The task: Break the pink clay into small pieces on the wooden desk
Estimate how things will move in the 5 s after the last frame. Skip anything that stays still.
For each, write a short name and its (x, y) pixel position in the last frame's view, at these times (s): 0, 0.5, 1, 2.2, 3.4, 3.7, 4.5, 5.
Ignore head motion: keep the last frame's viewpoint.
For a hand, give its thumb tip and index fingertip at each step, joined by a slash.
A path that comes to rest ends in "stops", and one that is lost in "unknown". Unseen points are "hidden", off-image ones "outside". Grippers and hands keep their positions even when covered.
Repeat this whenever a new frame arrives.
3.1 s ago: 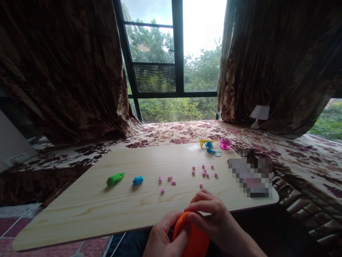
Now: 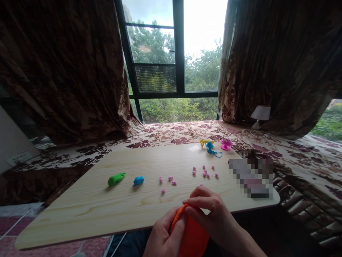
orange clay dish: (191, 233) (180, 217) (174, 212) (175, 217) (188, 236) (190, 235) (189, 234) (190, 239)
left hand: (189, 215)/(193, 205) (174, 201)/(183, 199) (166, 203)/(181, 197) (170, 208)/(175, 193) (189, 220)/(194, 208) (181, 213)/(189, 205) (180, 211)/(190, 206) (189, 222)/(194, 212)
right hand: (189, 210)/(181, 205) (195, 201)/(189, 188) (171, 248)/(167, 218) (191, 209)/(185, 199) (186, 213)/(180, 216) (189, 209)/(184, 212) (191, 210)/(185, 213) (186, 218)/(180, 220)

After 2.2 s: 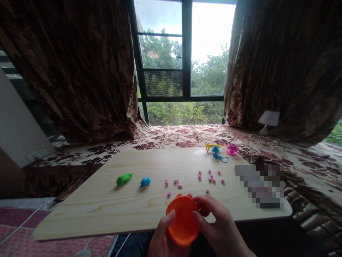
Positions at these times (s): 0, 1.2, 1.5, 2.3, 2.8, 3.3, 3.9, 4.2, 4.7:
orange clay dish: (183, 220) (197, 240) (199, 238) (198, 237) (199, 243) (199, 242) (204, 243) stops
left hand: (178, 210)/(183, 196) (197, 223)/(202, 212) (189, 216)/(197, 209) (189, 213)/(198, 209) (198, 226)/(202, 216) (199, 228)/(203, 219) (199, 226)/(204, 218) (202, 229)/(206, 224) (202, 227)/(207, 224)
right hand: (199, 213)/(193, 202) (195, 216)/(189, 219) (197, 212)/(193, 215) (200, 214)/(194, 216) (194, 222)/(189, 223) (198, 229)/(186, 214) (200, 220)/(193, 222) (199, 222)/(192, 225) (200, 221)/(191, 218)

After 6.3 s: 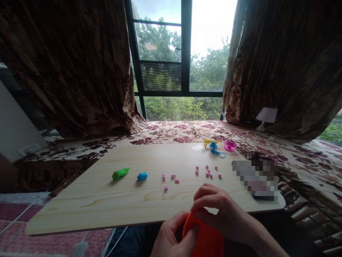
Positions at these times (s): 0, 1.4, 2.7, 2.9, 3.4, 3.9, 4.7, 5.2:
left hand: (200, 225)/(203, 215) (200, 229)/(206, 230) (199, 225)/(204, 219) (198, 225)/(204, 216) (198, 220)/(204, 211) (197, 218)/(204, 213) (200, 221)/(206, 217) (197, 218)/(200, 206)
right hand: (198, 213)/(193, 217) (195, 225)/(190, 224) (195, 221)/(186, 214) (194, 221)/(186, 215) (202, 214)/(194, 209) (201, 211)/(194, 209) (199, 219)/(191, 217) (201, 211)/(193, 214)

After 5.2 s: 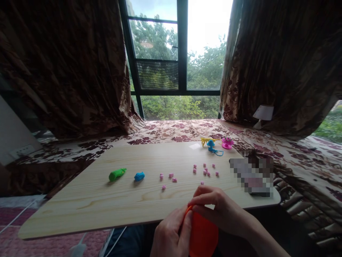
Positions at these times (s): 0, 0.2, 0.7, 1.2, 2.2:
right hand: (197, 209)/(189, 213) (196, 208)/(191, 214) (198, 212)/(190, 204) (196, 205)/(189, 206) (197, 207)/(188, 207)

